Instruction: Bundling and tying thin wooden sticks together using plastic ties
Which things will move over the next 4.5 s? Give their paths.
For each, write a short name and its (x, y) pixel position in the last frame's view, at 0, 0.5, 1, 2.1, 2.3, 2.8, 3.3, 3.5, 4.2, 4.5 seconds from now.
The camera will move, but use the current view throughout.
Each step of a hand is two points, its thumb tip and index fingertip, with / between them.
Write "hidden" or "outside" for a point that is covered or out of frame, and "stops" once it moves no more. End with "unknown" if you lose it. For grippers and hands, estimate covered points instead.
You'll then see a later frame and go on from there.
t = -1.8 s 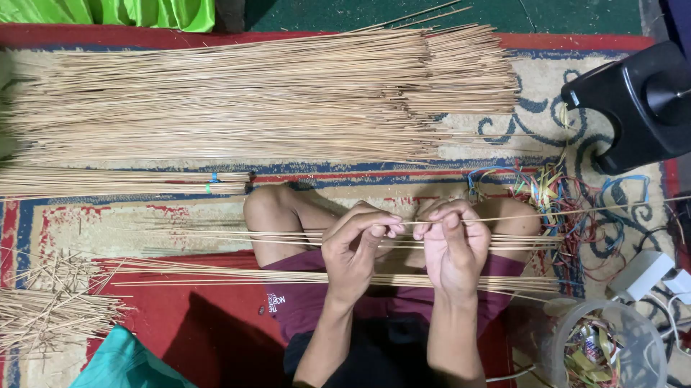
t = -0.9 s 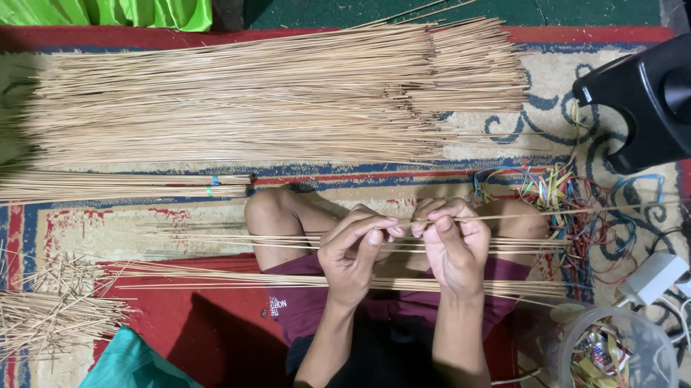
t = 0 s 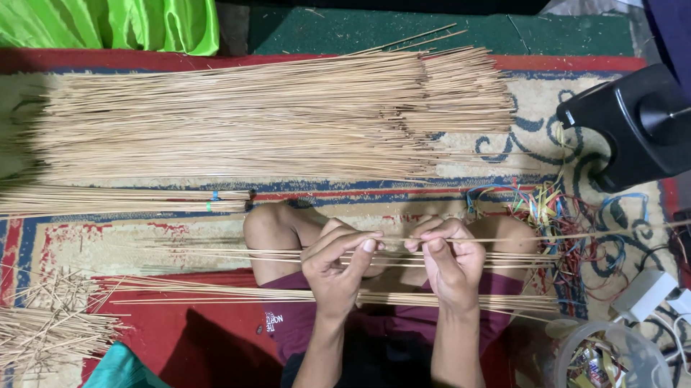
long thin wooden stick: (540, 238) (525, 246) (525, 240) (525, 237) (527, 232) (518, 231) (506, 237) (506, 230) (496, 231) (494, 240)
left hand: (376, 236)/(380, 235) (377, 234)/(373, 240) (387, 231)/(376, 227) (369, 227)/(388, 228) (361, 224)/(378, 228) (347, 226)/(368, 230) (350, 223)/(367, 229) (350, 222)/(367, 231) (343, 221)/(365, 227) (358, 220)/(382, 228)
right hand: (433, 241)/(423, 239) (444, 231)/(435, 227) (428, 234)/(418, 233) (429, 228)/(409, 228) (422, 231)/(406, 237) (436, 227)/(424, 224) (445, 227)/(428, 228) (439, 229)/(425, 235) (443, 216)/(444, 193) (433, 220)/(453, 189)

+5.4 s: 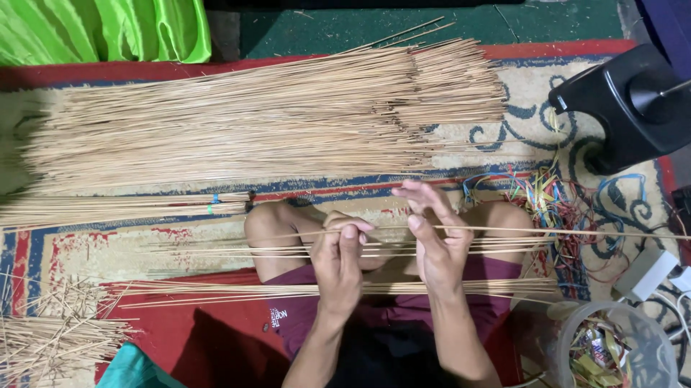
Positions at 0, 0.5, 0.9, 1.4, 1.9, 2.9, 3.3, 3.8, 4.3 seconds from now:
long thin wooden stick: (486, 228) (474, 228) (466, 225) (469, 221) (450, 226) (442, 224) (434, 226) (438, 226) (432, 223)
left hand: (350, 223)/(373, 226) (352, 220)/(366, 226) (346, 217)/(366, 223) (359, 215)/(376, 225) (339, 210)/(351, 219) (359, 221)/(371, 221) (360, 218)/(372, 220) (360, 223)/(370, 226) (352, 215)/(364, 219)
right hand: (407, 219)/(419, 183) (415, 219)/(417, 193) (415, 217)/(424, 186) (427, 208)/(426, 190) (409, 219)/(402, 214) (422, 216)/(412, 213) (420, 217)/(416, 205) (419, 217)/(417, 208) (421, 218)/(419, 212)

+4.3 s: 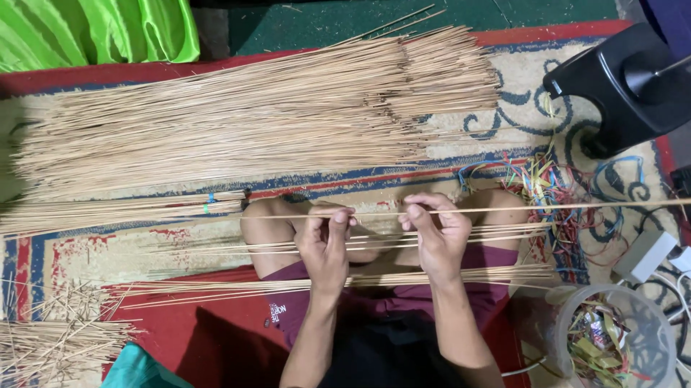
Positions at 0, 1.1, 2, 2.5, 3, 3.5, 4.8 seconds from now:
long thin wooden stick: (421, 212) (383, 215) (367, 222) (366, 221) (358, 216) stops
left hand: (340, 208)/(353, 212) (330, 213)/(346, 216) (339, 219)/(357, 222) (346, 214)/(361, 219) (336, 209)/(352, 214) (353, 210)/(366, 215) (363, 211)/(372, 212)
right hand: (410, 207)/(408, 201) (414, 208)/(403, 210) (397, 213)/(387, 215) (395, 214)/(391, 210) (397, 208)/(382, 202) (396, 209)/(395, 195) (421, 207)/(420, 202)

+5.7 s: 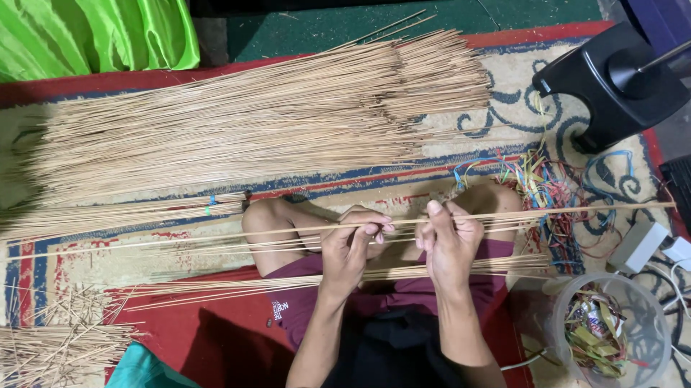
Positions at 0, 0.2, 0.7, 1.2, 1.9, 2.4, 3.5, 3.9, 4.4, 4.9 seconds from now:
long thin wooden stick: (340, 226) (331, 220) (328, 219) (321, 216) (318, 224) (317, 220) (310, 221) (295, 213) (285, 225) (280, 225)
left hand: (373, 221)/(386, 219) (367, 215)/(379, 215) (345, 212)/(355, 209) (357, 207)/(366, 211) (368, 214)/(379, 213) (375, 212)/(379, 210) (351, 212)/(370, 214) (359, 211)/(370, 213) (345, 214)/(361, 221) (332, 212)/(347, 215)
right hand: (432, 203)/(426, 234) (444, 204)/(421, 229) (432, 197)/(447, 172) (427, 201)/(421, 195) (424, 206)/(420, 215) (420, 207)/(407, 221) (414, 208)/(409, 217) (400, 219)/(400, 217) (400, 213)/(391, 223) (430, 202)/(419, 195)

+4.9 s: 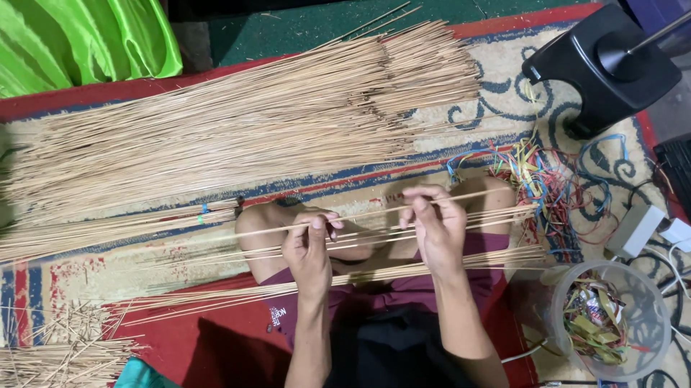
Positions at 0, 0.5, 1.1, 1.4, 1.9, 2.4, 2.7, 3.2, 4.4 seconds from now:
long thin wooden stick: (265, 232) (260, 233) (256, 236) (272, 276) (256, 243) (247, 233) (242, 230) (239, 225) (235, 216)
left hand: (317, 215)/(334, 217) (326, 213)/(343, 217) (348, 215)/(345, 213) (382, 231)/(378, 228) (347, 221)/(344, 221) (359, 215)/(333, 207) (366, 214)/(334, 206) (371, 218)/(332, 196) (375, 216)/(339, 195)
right hand: (417, 199)/(406, 192) (416, 202)/(405, 204) (414, 200)/(408, 199) (424, 193)/(417, 199) (427, 214)/(414, 203) (413, 204)/(405, 206) stops

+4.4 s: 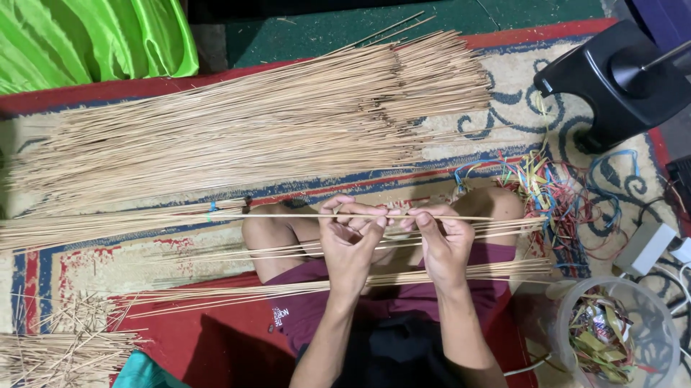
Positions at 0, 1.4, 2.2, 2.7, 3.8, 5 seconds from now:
long thin wooden stick: (246, 216) (234, 235) (222, 208) (224, 217) (228, 211) (312, 216)
left hand: (384, 221)/(349, 199) (361, 210)/(364, 208) (358, 205)/(353, 204) (351, 205)/(349, 208) (359, 202)/(354, 204) (318, 209)/(333, 207)
right hand: (419, 215)/(410, 214) (416, 200)/(406, 202) (411, 211)/(398, 206) (419, 214)/(408, 207) (421, 217)/(408, 201) (411, 214)/(413, 214)

